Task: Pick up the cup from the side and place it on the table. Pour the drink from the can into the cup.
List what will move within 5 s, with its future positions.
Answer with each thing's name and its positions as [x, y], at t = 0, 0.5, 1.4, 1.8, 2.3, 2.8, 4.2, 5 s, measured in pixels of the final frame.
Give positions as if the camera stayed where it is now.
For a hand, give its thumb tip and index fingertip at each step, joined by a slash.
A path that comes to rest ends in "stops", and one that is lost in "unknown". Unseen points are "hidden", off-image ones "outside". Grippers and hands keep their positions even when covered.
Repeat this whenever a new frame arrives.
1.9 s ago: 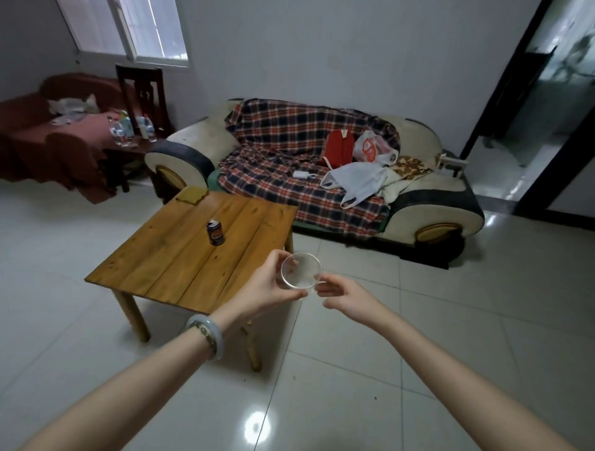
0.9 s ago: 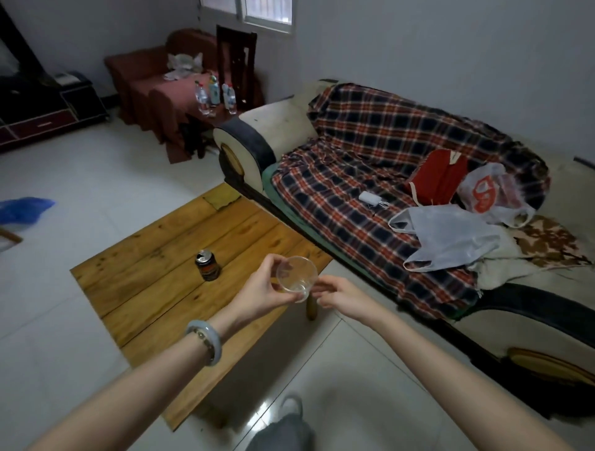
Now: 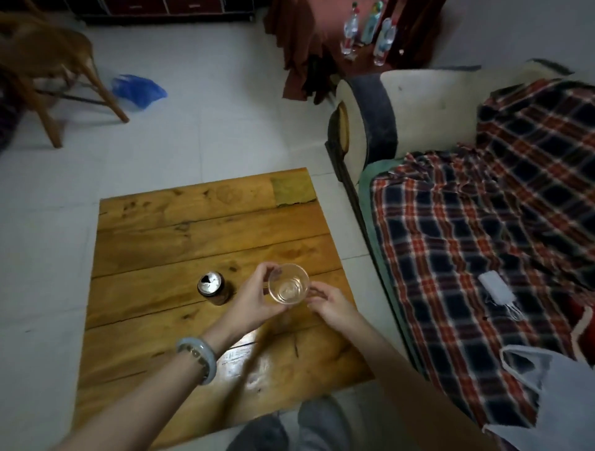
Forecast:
clear plastic cup: [288, 285] [286, 276] [277, 278] stops
blue Pepsi can: [215, 288] [215, 288] [215, 288] [215, 288] [215, 288] [215, 288] [255, 263] [311, 268]
left hand: [297, 306]/[283, 270] [298, 287]/[279, 267] [288, 285]/[272, 270] [288, 287]/[271, 269] [264, 311]/[242, 287] [198, 304]/[181, 290] [226, 290]/[238, 270] [300, 286]/[303, 278]
right hand: [310, 305]/[300, 288] [300, 290]/[294, 279] [291, 288]/[282, 288] [289, 287]/[277, 281] [294, 268]/[286, 252] [225, 300]/[224, 275] [244, 288]/[250, 250] [309, 286]/[304, 258]

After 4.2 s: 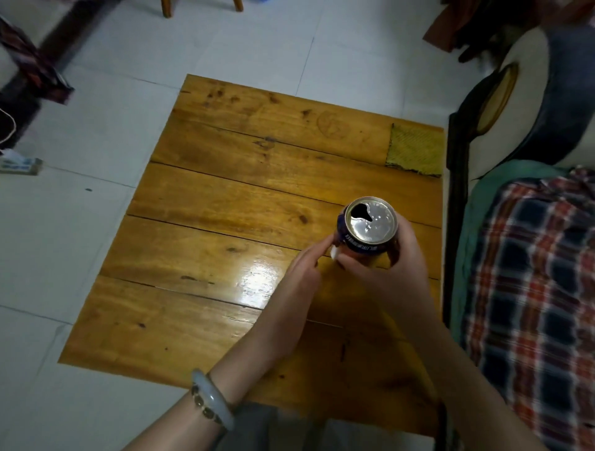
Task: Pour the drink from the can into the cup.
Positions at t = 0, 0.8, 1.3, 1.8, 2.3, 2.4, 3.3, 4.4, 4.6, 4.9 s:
blue Pepsi can: [366, 232] [421, 268] [400, 263] [389, 262] [391, 263] stops
left hand: [325, 260]/[337, 230] [395, 286]/[398, 274] [368, 287]/[385, 278] [367, 288]/[379, 278] [369, 290]/[383, 280] [366, 291]/[383, 280] [366, 291]/[386, 283] stops
right hand: [334, 261]/[370, 210] [405, 290]/[420, 252] [392, 285]/[392, 248] [386, 286]/[384, 248] [389, 285]/[389, 243] [388, 285]/[390, 245] [391, 286]/[393, 251] [392, 286]/[395, 246] stops

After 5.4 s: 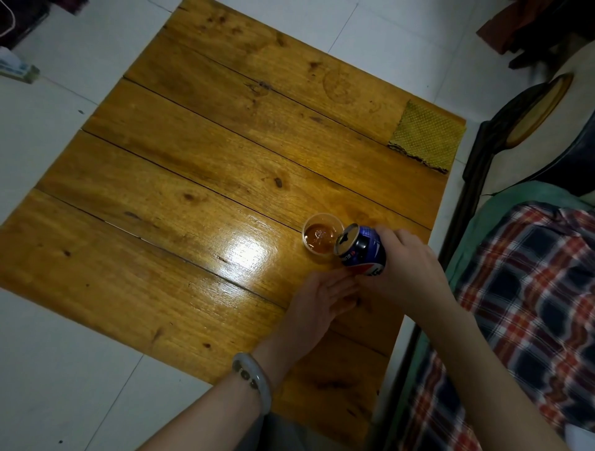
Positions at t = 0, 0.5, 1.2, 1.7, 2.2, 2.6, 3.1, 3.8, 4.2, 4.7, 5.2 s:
blue Pepsi can: [362, 250] [360, 251] [360, 252] [361, 252] [361, 253] [360, 251] [361, 250] [259, 178] [239, 198] [246, 203] [243, 203]
left hand: [323, 275]/[350, 272] [324, 277]/[350, 274] [326, 279]/[353, 275] [327, 278]/[353, 275] [327, 278]/[354, 274] [334, 277]/[357, 273] [327, 275]/[354, 271] [199, 217]/[238, 197] [190, 203]/[217, 189] [204, 206]/[227, 193] [261, 226]/[236, 184]
right hand: [352, 270]/[368, 226] [351, 273]/[367, 229] [351, 273]/[367, 229] [352, 273]/[368, 227] [352, 274]/[366, 227] [353, 272]/[367, 226] [350, 270]/[369, 225] [235, 209]/[264, 145] [214, 217]/[245, 176] [224, 222]/[256, 184] [261, 245]/[264, 207]

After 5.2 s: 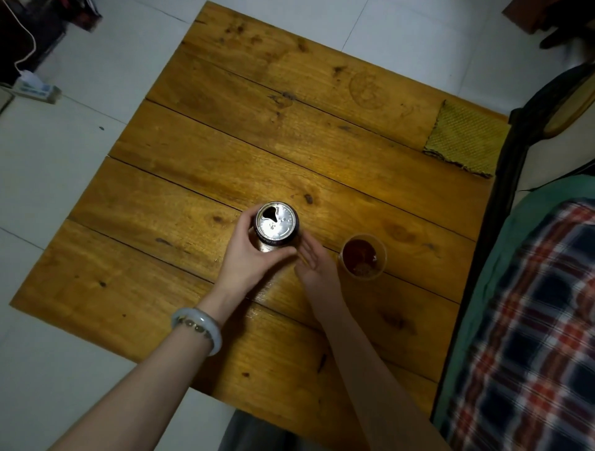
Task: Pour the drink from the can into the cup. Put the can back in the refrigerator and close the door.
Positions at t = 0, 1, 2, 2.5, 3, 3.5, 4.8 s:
blue Pepsi can: [276, 228] outside hidden hidden hidden hidden hidden
left hand: [296, 251]/[268, 208] outside unknown
right hand: [296, 268]/[296, 229] outside/[171, 342] unknown

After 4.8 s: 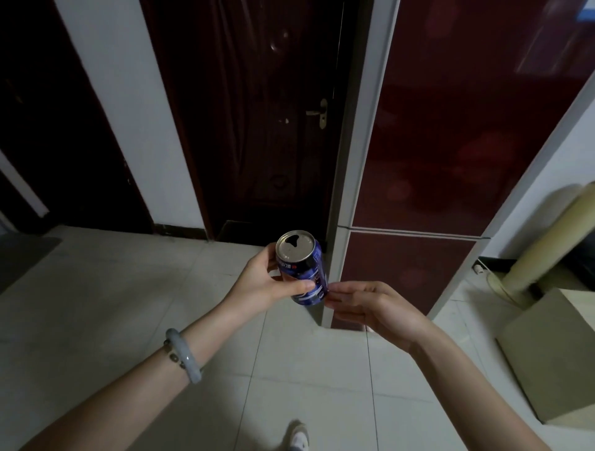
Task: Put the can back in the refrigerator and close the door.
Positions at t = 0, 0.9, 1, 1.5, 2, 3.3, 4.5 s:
blue Pepsi can: [301, 268] [317, 161] [315, 152] [312, 132] [310, 126] [344, 143] [521, 206]
dark red upper refrigerator door: [456, 112] [456, 112] [456, 112] [456, 112] [474, 87] [454, 119] outside
left hand: [313, 288]/[300, 249] [322, 168]/[319, 155] [319, 159]/[319, 147] [311, 140]/[315, 125] [309, 129]/[317, 122] [337, 149]/[355, 142] [512, 216]/[542, 201]
right hand: [340, 301]/[324, 289] [339, 188]/[331, 183] [336, 180]/[329, 175] [325, 154]/[319, 146] [356, 145]/[351, 139] [386, 183]/[386, 176] [562, 282]/outside

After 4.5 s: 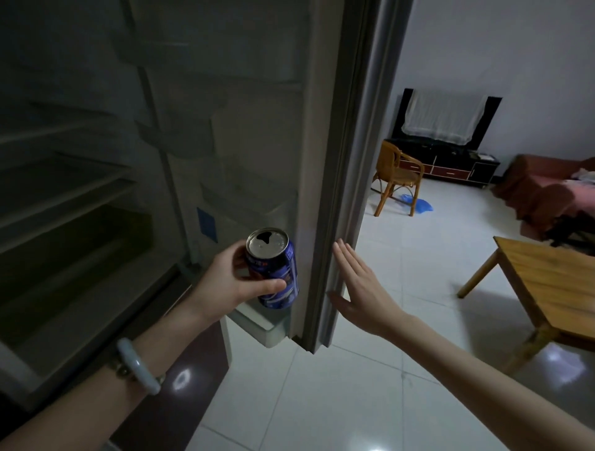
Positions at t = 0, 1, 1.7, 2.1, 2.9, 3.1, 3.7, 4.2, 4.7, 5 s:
blue Pepsi can: [271, 269] [309, 193] [323, 168] [323, 168] [308, 160] [308, 156] [309, 109] [303, 115] [299, 126] [299, 128]
dark red upper refrigerator door: [260, 158] [282, 126] [285, 120] [289, 123] [279, 117] [286, 114] stops
left hand: [284, 290]/[273, 248] [319, 202]/[308, 183] [332, 175]/[319, 166] [333, 171]/[316, 167] [318, 162]/[300, 157] [319, 160]/[302, 154] [316, 113]/[309, 103] [314, 118]/[293, 109] [308, 127]/[285, 120] [308, 128]/[285, 121]
right hand: [327, 290]/[334, 240] [355, 206]/[366, 180] [348, 182]/[353, 158] [344, 176]/[348, 153] [337, 165]/[333, 145] [345, 148]/[341, 133] [320, 127]/[306, 112] [317, 130]/[302, 116] [311, 136]/[299, 134] [313, 137]/[301, 137]

